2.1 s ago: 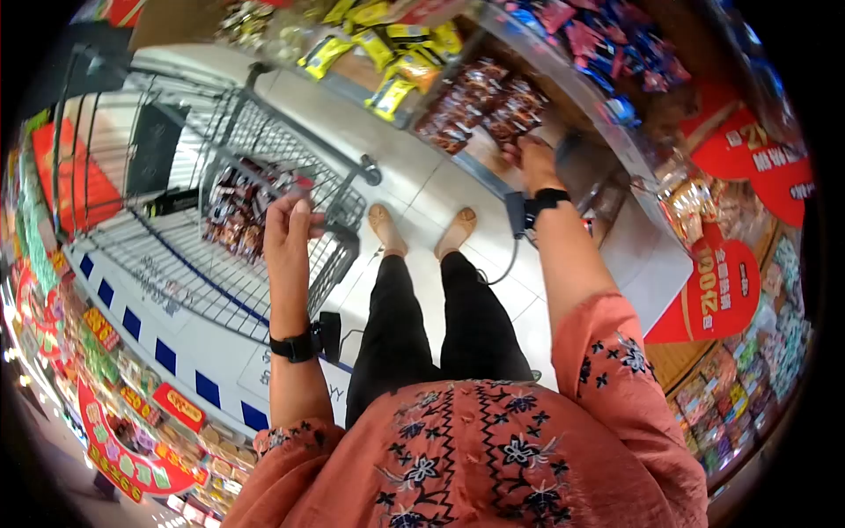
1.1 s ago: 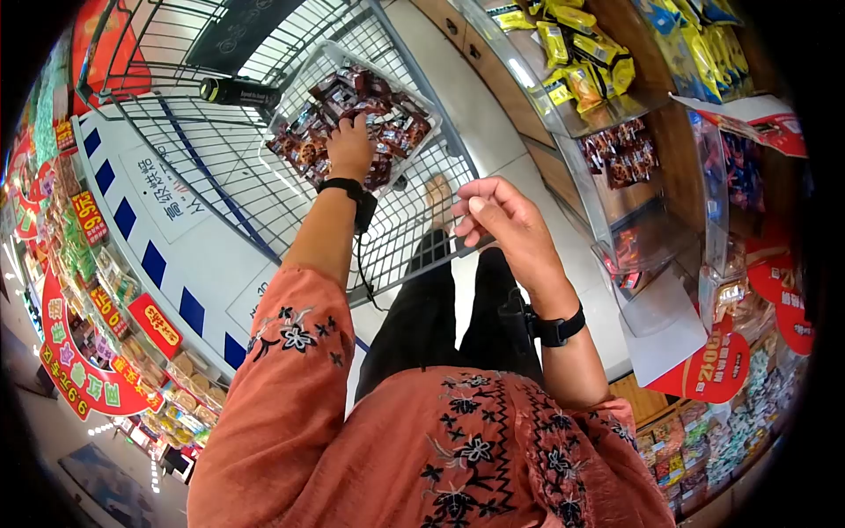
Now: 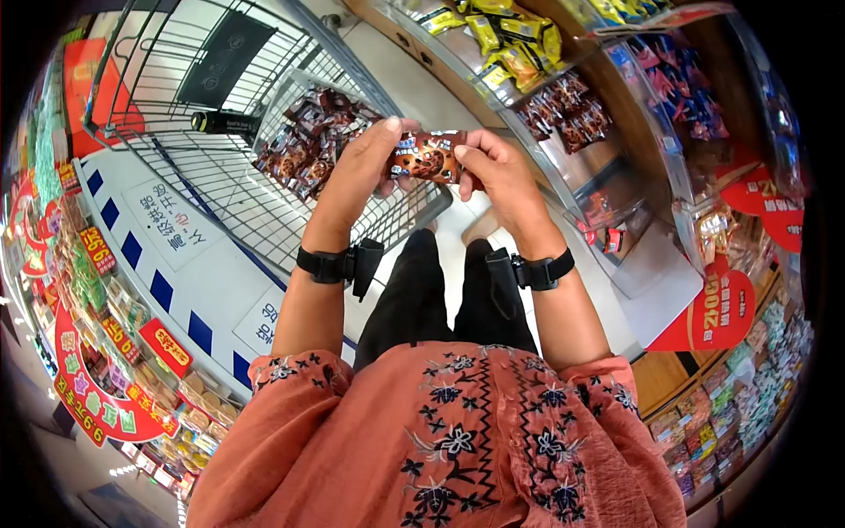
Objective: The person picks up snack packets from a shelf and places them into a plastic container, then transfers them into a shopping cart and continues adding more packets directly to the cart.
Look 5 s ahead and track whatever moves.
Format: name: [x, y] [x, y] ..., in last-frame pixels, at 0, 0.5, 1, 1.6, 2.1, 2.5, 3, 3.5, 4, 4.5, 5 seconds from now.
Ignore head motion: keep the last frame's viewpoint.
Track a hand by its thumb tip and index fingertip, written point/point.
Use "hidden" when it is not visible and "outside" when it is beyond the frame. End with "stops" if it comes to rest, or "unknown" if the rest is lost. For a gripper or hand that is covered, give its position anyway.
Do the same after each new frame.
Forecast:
brown cookie packet: [426, 156] [511, 154] [587, 146] [577, 147] [575, 137] stops
brown cookie packet: hidden hidden hidden hidden hidden [332, 134] [326, 150] [355, 155] [463, 148] [547, 155] [603, 152]
left hand: [395, 121]/[418, 134] [486, 118]/[476, 123] [482, 116]/[476, 110] [347, 120]/[349, 122] [338, 137]/[334, 133] [344, 142]/[338, 142] [303, 145]/[305, 149] [322, 139]/[326, 150] [435, 140]/[437, 126] [529, 146]/[520, 141] [575, 173]/[580, 148]
right hand: [461, 147]/[454, 154] [542, 160]/[539, 160] [600, 157]/[600, 159] [586, 154]/[582, 154] [478, 148]/[467, 146] [419, 163]/[411, 162] [366, 135]/[367, 130] [401, 130]/[396, 133] [488, 135]/[458, 131] [569, 153]/[543, 142] [610, 155]/[600, 149]

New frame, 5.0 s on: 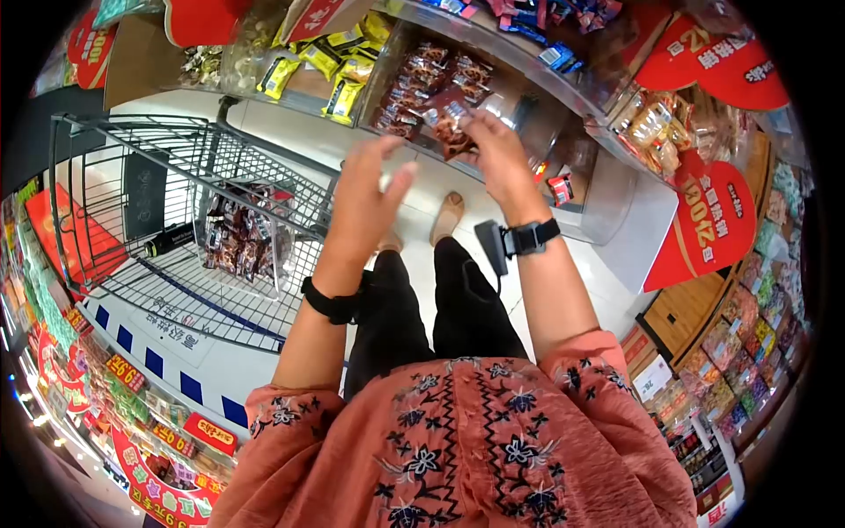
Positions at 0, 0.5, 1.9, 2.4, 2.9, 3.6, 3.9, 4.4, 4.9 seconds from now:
brown cookie packet: [449, 121] [446, 132] [432, 126] stops
brown cookie packet: hidden hidden [237, 252] [213, 266] [262, 245] [402, 180] [412, 176] [490, 105] [507, 88]
left hand: [407, 171]/[397, 142] [317, 189]/[308, 177] [265, 262]/[240, 255] [193, 275]/[218, 266] [244, 253]/[262, 240] [354, 181]/[348, 161] [380, 152]/[389, 152] [356, 150]/[358, 142] [318, 195]/[320, 185]
right hand: [464, 118]/[455, 115] [448, 130]/[450, 121] [261, 254]/[261, 254] [225, 256]/[230, 241] [256, 238]/[261, 224] [403, 168]/[389, 151] [419, 167]/[408, 150] [499, 93]/[507, 83] [511, 91]/[513, 76]

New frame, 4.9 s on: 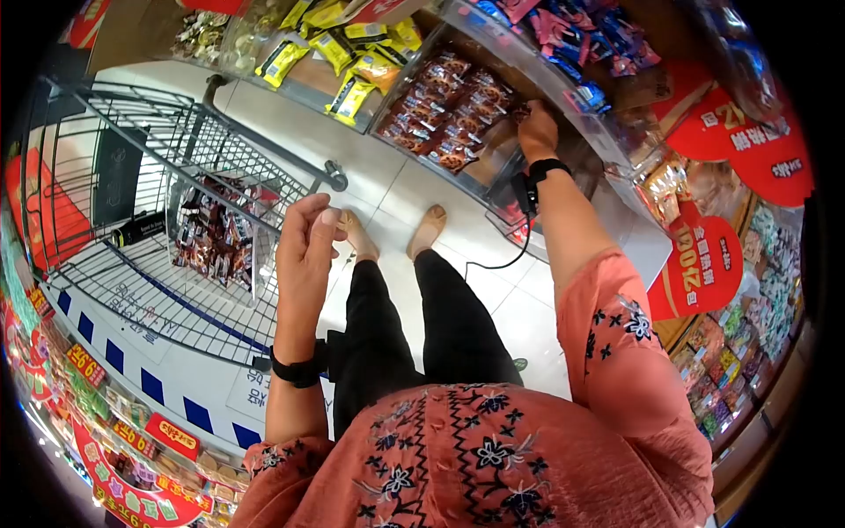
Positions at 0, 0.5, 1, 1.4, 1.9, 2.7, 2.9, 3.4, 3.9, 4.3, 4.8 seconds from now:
brown cookie packet: hidden hidden hidden [207, 239] [215, 250] [475, 183] [496, 175] [508, 135] stops
left hand: [329, 213]/[330, 200] [193, 243]/[196, 238] [214, 248]/[199, 236] [209, 243]/[200, 237] [164, 260]/[173, 237] [475, 173]/[465, 165] [506, 170]/[501, 171] [521, 126]/[515, 117] [518, 125]/[514, 105] [427, 145]/[417, 125] [193, 239]/[195, 235]
right hand: [527, 118]/[531, 102] [492, 132]/[491, 120] [237, 289]/[234, 281] [231, 278]/[232, 275] [224, 263]/[224, 248] [524, 190]/[507, 175] [542, 189]/[525, 177] [546, 198]/[533, 186] [546, 207]/[535, 197] [502, 215]/[488, 208] [320, 273]/[313, 275]

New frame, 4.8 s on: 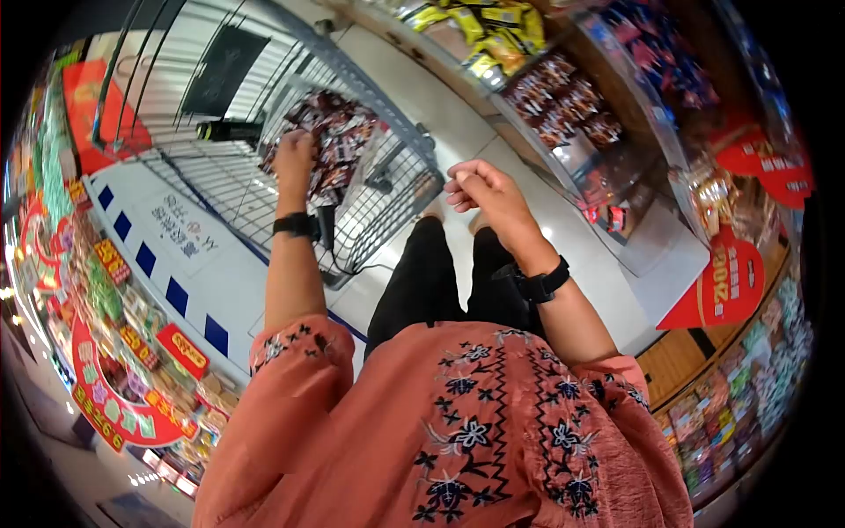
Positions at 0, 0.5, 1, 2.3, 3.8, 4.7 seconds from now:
brown cookie packet: hidden [327, 160] [303, 154] [604, 146] [591, 144] [591, 144]
left hand: [309, 134]/[308, 134] [342, 184]/[337, 167] [301, 148]/[306, 147] [604, 141]/[592, 136] [382, 93]/[381, 92] [336, 185]/[314, 174]
right hand: [462, 171]/[449, 176] [397, 167]/[393, 173] [376, 164]/[375, 149] [614, 175]/[614, 169] [557, 155]/[542, 161] [389, 161]/[386, 168]

